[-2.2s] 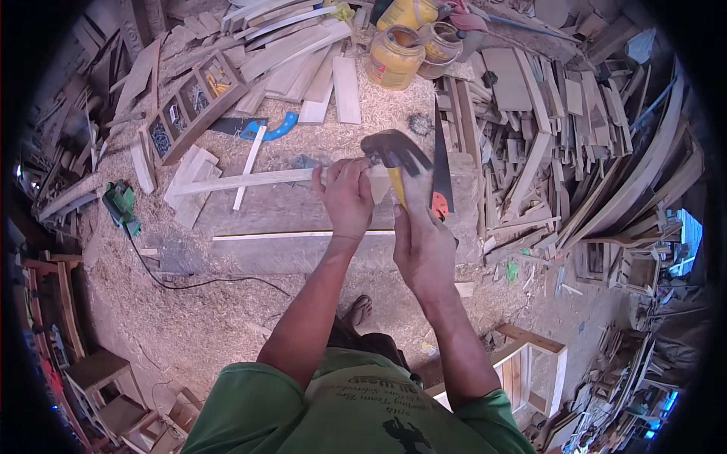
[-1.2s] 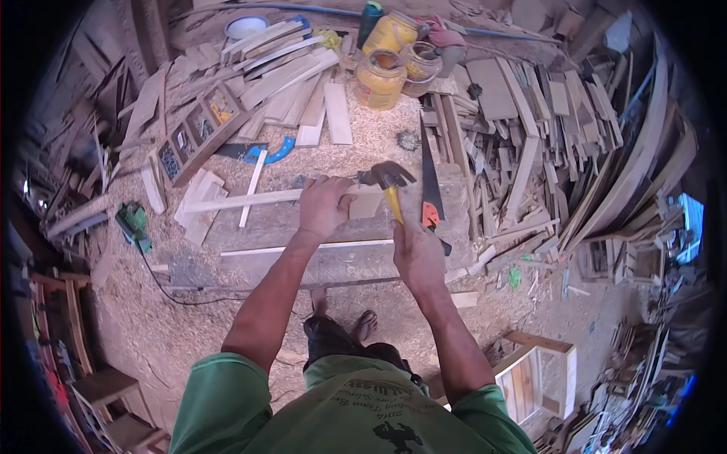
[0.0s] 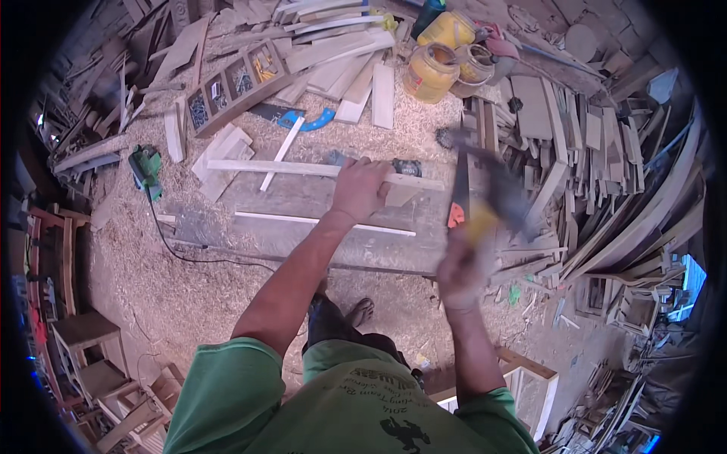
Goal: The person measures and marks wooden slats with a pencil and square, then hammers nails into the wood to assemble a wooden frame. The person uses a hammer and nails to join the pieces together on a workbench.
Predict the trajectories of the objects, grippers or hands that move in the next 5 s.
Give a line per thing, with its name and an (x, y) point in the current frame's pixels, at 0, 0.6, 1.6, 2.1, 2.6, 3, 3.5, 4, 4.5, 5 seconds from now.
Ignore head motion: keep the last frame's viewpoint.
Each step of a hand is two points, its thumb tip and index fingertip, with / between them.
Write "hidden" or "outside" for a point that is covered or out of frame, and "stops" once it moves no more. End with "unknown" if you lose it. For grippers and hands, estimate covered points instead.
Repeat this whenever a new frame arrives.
claw hammer with yellow and black handle: (482, 220) (437, 197) (455, 200) (440, 194) (431, 200) stops
long wooden slat with attached block: (324, 171) (324, 171) (327, 169) (314, 178) (320, 165) (312, 159) (337, 125) (376, 228) (333, 210) (332, 202)
long thin wooden slat: (323, 221) (323, 221) (323, 221) (323, 221) (338, 224) (343, 216) (422, 210) (413, 195) (320, 161) (313, 142)
left hand: (386, 186)/(390, 174) (387, 185)/(387, 173) (388, 187)/(391, 158) (346, 168)/(347, 159) (330, 168)/(332, 166) (336, 158)/(342, 155) (361, 112)/(370, 109) (317, 196)/(318, 188) (190, 163)/(192, 161) (195, 157)/(194, 151)
right hand: (449, 231)/(457, 207) (431, 227)/(443, 195) (432, 226)/(449, 190) (436, 206)/(448, 187) (377, 226)/(375, 242) (384, 223)/(382, 220) (456, 201)/(454, 190) (364, 169)/(366, 149) (329, 197)/(327, 178) (347, 204)/(343, 183)

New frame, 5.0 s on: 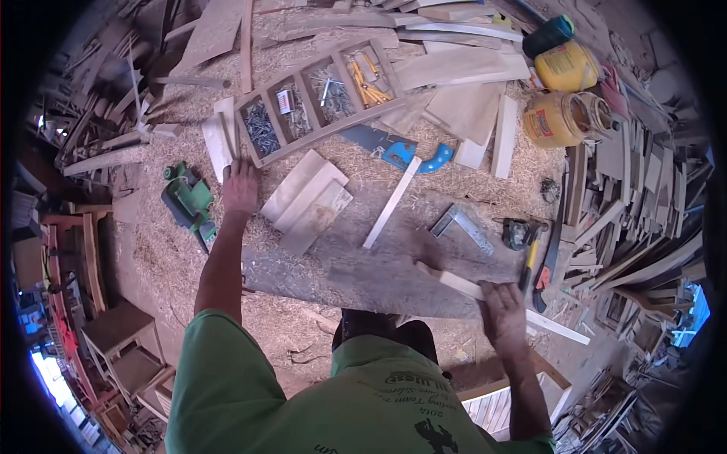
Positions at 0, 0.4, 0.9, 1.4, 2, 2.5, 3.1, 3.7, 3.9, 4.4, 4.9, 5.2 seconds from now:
claw hammer with yellow and black handle: (529, 263) (529, 263) (529, 263) (529, 263) (529, 263) (529, 263) (529, 263) (529, 267) (524, 259) (574, 253) (606, 376) (506, 357)
long wooden slat with attached block: (465, 294) (463, 284) (462, 281) (503, 312) (502, 323) (501, 325) (513, 332) (532, 355) (527, 352) (523, 306) (515, 294) (524, 294)
long thin wooden slat: (511, 309) (529, 321) (522, 307) (547, 329) (543, 343) (536, 345) (541, 349) (541, 352) (539, 354) (527, 357) (560, 317) (562, 311)
left hand: (256, 176)/(253, 167) (248, 187)/(243, 186) (245, 166)/(238, 166) (250, 206)/(248, 207) (391, 298)/(395, 288) (428, 301)/(431, 297) (476, 289)/(479, 288) (467, 303)/(475, 302) (468, 303)/(476, 304) (457, 305)/(469, 305) (469, 277)/(483, 273) (472, 272)/(482, 266)
right hand: (483, 302)/(484, 282) (495, 301)/(497, 281) (497, 300)/(500, 280) (492, 294)/(496, 274) (494, 287)/(500, 271) (487, 292)/(492, 276) (486, 297)/(491, 276) (521, 258)/(529, 257) (515, 263)/(523, 260) (567, 251)/(573, 246) (605, 358)/(605, 349) (497, 347)/(499, 338)

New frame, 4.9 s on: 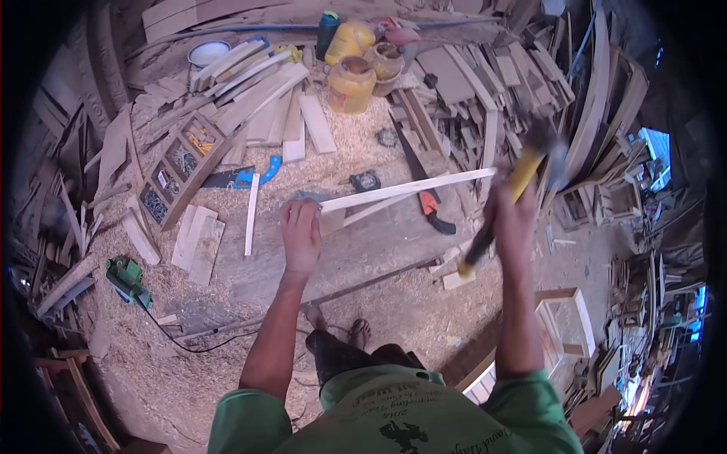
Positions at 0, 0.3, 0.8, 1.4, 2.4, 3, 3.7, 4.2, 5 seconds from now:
claw hammer with yellow and black handle: (513, 191) (420, 277) (347, 233) (341, 252) (354, 259) (344, 246) (345, 242) (325, 221) (361, 226)
long wooden slat with attached block: (369, 211) (380, 208) (385, 204) (387, 249) (383, 239) (378, 242) (385, 239) (371, 235) (389, 241)
long thin wooden slat: (403, 188) (407, 186) (405, 190) (410, 241) (404, 214) (389, 220) (403, 215) (394, 210) (399, 216)
left hand: (315, 221)/(320, 209) (314, 216)/(317, 205) (308, 219)/(312, 206) (304, 229)/(311, 220) (313, 219)/(313, 215) (286, 195)/(286, 193) (308, 208)/(312, 205) (310, 210)/(313, 205) (314, 214)/(317, 209)
right hand: (495, 181)/(492, 179) (409, 275)/(408, 268) (330, 223)/(330, 218) (329, 235)/(329, 232) (345, 281)/(367, 243) (340, 269)/(356, 231) (344, 264)/(359, 226) (331, 249)/(335, 203) (345, 214)/(352, 216)

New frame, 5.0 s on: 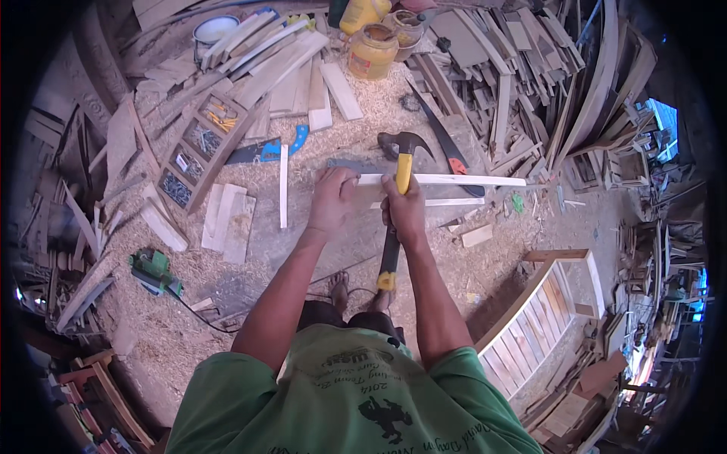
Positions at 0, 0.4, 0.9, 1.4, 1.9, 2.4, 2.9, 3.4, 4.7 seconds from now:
left hand: (350, 182)/(352, 177) (335, 172)/(336, 170) (338, 171)/(337, 173) (336, 172)/(335, 172) (336, 171)/(336, 171) (337, 170)/(338, 170) (344, 182)/(346, 165) (345, 187)/(348, 174) (351, 186)/(354, 174)
right hand: (384, 180)/(389, 181) (381, 171)/(390, 167) (380, 172)/(389, 167) (381, 172)/(389, 167) (381, 170)/(388, 164) (381, 169)/(387, 166) (380, 170)/(386, 169) (390, 185)/(402, 163) (388, 206)/(394, 177)

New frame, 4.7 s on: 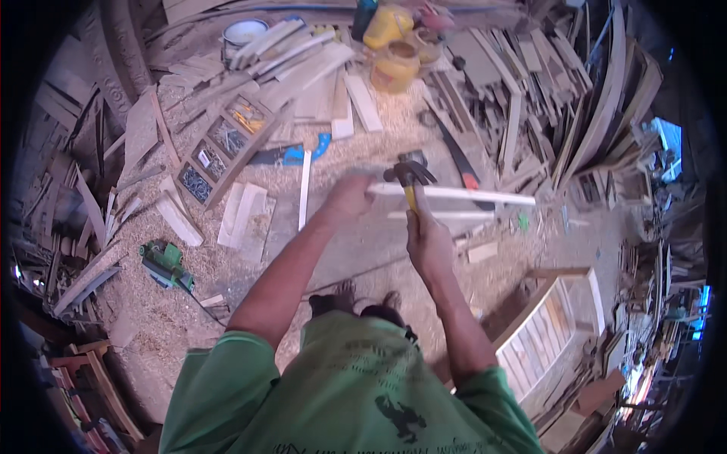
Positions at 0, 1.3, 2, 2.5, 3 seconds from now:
claw hammer with yellow and black handle: (412, 204) (408, 209) (477, 208) (479, 216) (435, 211)
long wooden slat with attached block: (438, 216) (437, 214) (428, 214) stops
right hand: (411, 212)/(417, 185) (409, 223)/(412, 194) (437, 219)/(450, 190) (450, 223)/(459, 198) (431, 225)/(433, 205)

